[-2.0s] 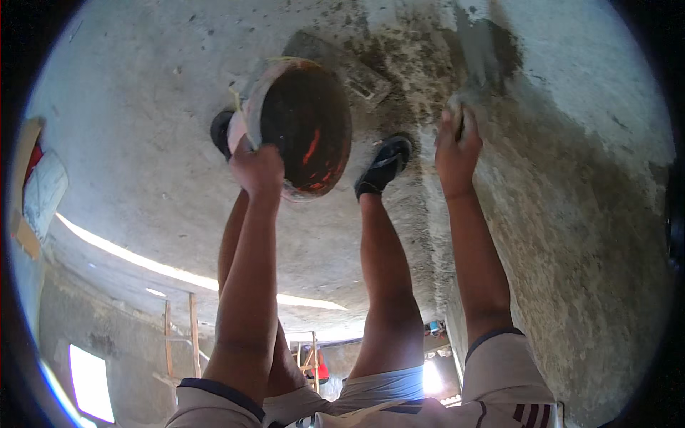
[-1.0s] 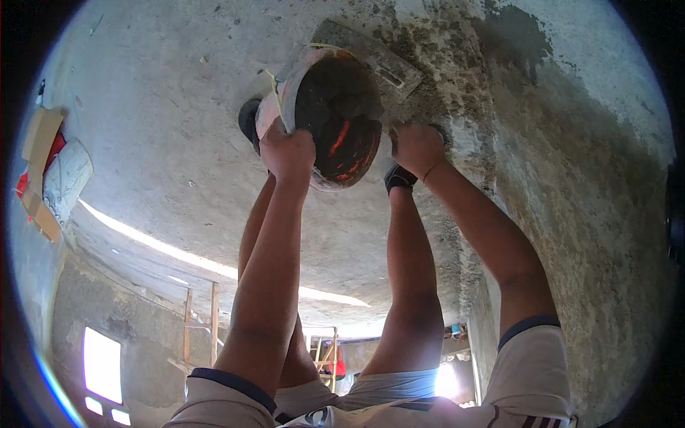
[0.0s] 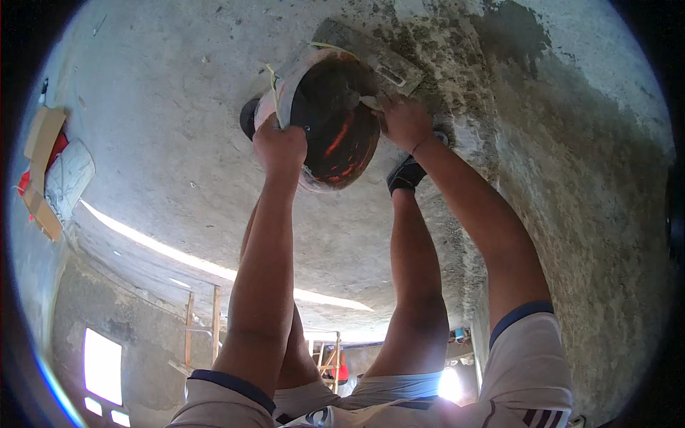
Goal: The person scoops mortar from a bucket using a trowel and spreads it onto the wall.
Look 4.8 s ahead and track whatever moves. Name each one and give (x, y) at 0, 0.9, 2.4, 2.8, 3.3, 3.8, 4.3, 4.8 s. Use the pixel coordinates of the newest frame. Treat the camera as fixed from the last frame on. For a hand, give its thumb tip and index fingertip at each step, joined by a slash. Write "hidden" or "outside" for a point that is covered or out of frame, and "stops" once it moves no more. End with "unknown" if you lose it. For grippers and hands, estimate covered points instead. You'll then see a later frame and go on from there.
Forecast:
mortar bucket with wire handle: (323, 118) (317, 91) (319, 90) stops
pointed masonry trowel: (351, 98) (455, 107) (566, 105) (556, 92) (522, 67) (560, 90) (546, 73) (511, 57)
left hand: (291, 127)/(286, 114) (283, 115)/(280, 99) (290, 116)/(282, 100) (291, 114)/(283, 98) (290, 114)/(283, 96) (291, 112)/(282, 97) (294, 109)/(285, 95) (296, 108)/(287, 90)
right hand: (382, 119)/(383, 98) (459, 152)/(474, 137) (527, 147)/(514, 152) (531, 134)/(515, 142) (518, 122)/(510, 126) (538, 137)/(527, 135) (529, 121)/(515, 130) (502, 108)/(500, 112)

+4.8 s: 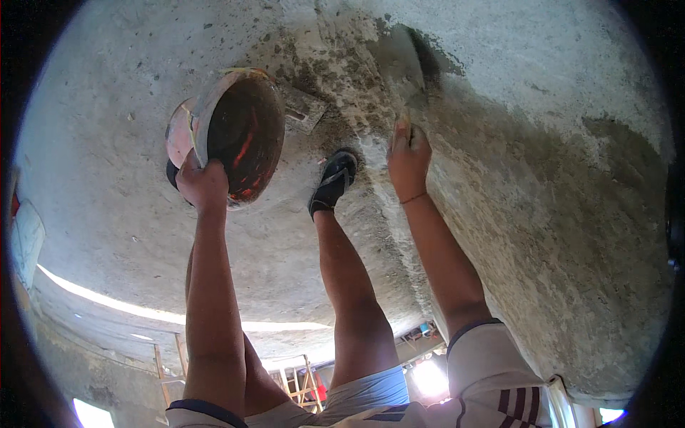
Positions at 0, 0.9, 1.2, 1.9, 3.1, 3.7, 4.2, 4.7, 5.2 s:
mortar bucket with wire handle: (229, 137) outside hidden hidden hidden hidden hidden hidden hidden
pointed masonry trowel: (408, 75) (483, 410) (526, 386) outside hidden hidden hidden hidden (568, 215)
left hand: (211, 161)/(203, 145) outside unknown
right hand: (400, 125)/(401, 128) (467, 411)/(494, 404) (494, 378)/(516, 370) outside/(520, 424) outside unknown

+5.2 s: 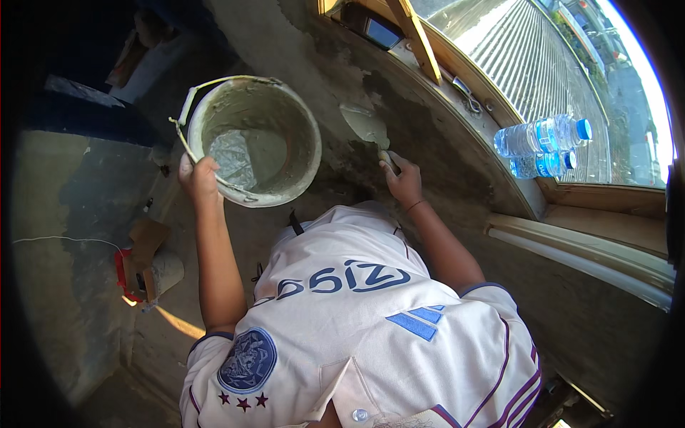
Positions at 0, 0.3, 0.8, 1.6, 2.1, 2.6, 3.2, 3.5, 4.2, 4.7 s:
mortar bucket with wire handle: (255, 141) (239, 158) (225, 170) (218, 173) (216, 166) (214, 155) (214, 161) stops
pointed masonry trowel: (367, 128) (378, 121) (405, 108) (405, 103) (397, 106) (407, 108) (413, 112) (413, 122) (413, 115) (411, 114)
left hand: (210, 162)/(205, 142) (200, 176)/(193, 157) (188, 196)/(177, 181) (182, 202)/(170, 192) (178, 197)/(170, 189) (180, 185)/(169, 175) (180, 189)/(171, 180) stops
right hand: (383, 164)/(388, 154) (391, 156)/(396, 150) (414, 138)/(411, 139) (410, 137)/(410, 136) (404, 139)/(408, 133) (409, 140)/(413, 136) (417, 144)/(421, 139) (415, 154)/(418, 151) (414, 148)/(418, 146) (413, 146)/(417, 144)

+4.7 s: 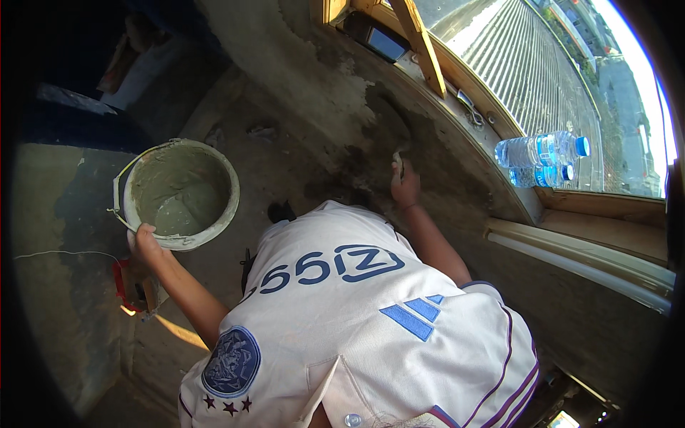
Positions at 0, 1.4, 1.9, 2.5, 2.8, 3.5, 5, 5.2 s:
pointed masonry trowel: (394, 126) (394, 135) (400, 140) (398, 139) (397, 133) (383, 142) (390, 127) (397, 137)
right hand: (396, 163)/(401, 160) (390, 170)/(396, 165) (401, 176)/(407, 172) (396, 174)/(400, 170) (393, 169)/(398, 166) (383, 167)/(388, 165) (388, 161)/(392, 164) (394, 171)/(396, 174)

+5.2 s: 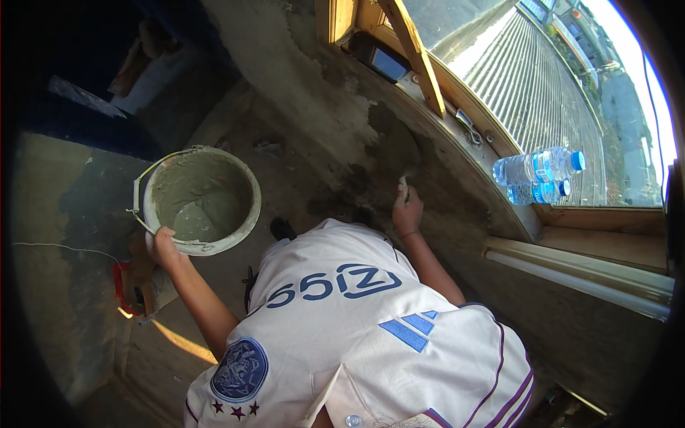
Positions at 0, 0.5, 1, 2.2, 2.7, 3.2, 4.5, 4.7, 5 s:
pointed masonry trowel: (404, 155) (390, 157) (377, 138) (400, 150) (399, 154) (402, 155) (392, 151) (391, 151) (384, 155)
right hand: (399, 186)/(402, 189) (392, 187)/(397, 188) (378, 166)/(384, 169) (396, 183)/(397, 188) (394, 187)/(398, 193) (396, 187)/(397, 194) (390, 183)/(396, 188) stops

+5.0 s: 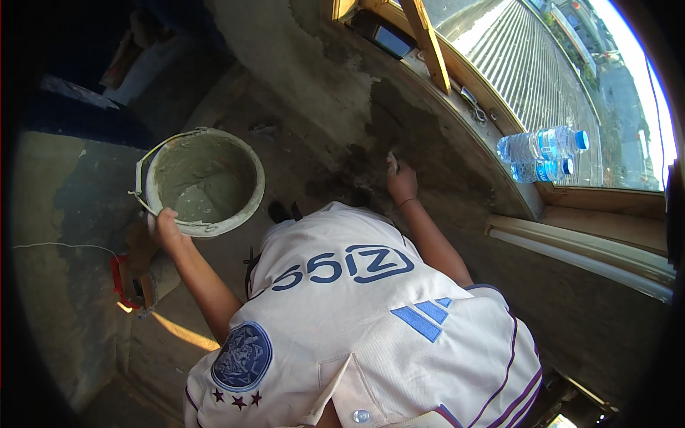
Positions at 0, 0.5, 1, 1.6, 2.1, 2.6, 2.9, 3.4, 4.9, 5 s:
mortar bucket with wire handle: (204, 182) (202, 183) (203, 180) (207, 172) (201, 167) (205, 170) (207, 171) (225, 157) (209, 173) (209, 174)
pointed masonry trowel: (387, 131) (395, 150) (392, 149) (357, 138) (255, 188) (244, 151) (243, 131) (329, 133) (396, 131) (397, 127)
left hand: (170, 211)/(162, 199) (165, 210)/(159, 199) (166, 210)/(160, 196) (173, 194)/(166, 181) (169, 184)/(166, 174) (173, 182)/(172, 183) (175, 182)/(173, 183) (184, 181)/(176, 161) (173, 200)/(164, 186) (173, 201)/(164, 188)
right hand: (389, 159)/(395, 162) (396, 176)/(403, 179) (394, 175)/(402, 180) (374, 173)/(379, 172) (308, 182)/(302, 168) (287, 156)/(279, 152) (296, 149)/(290, 134) (363, 173)/(366, 159) (400, 167)/(406, 165) (402, 164)/(409, 162)

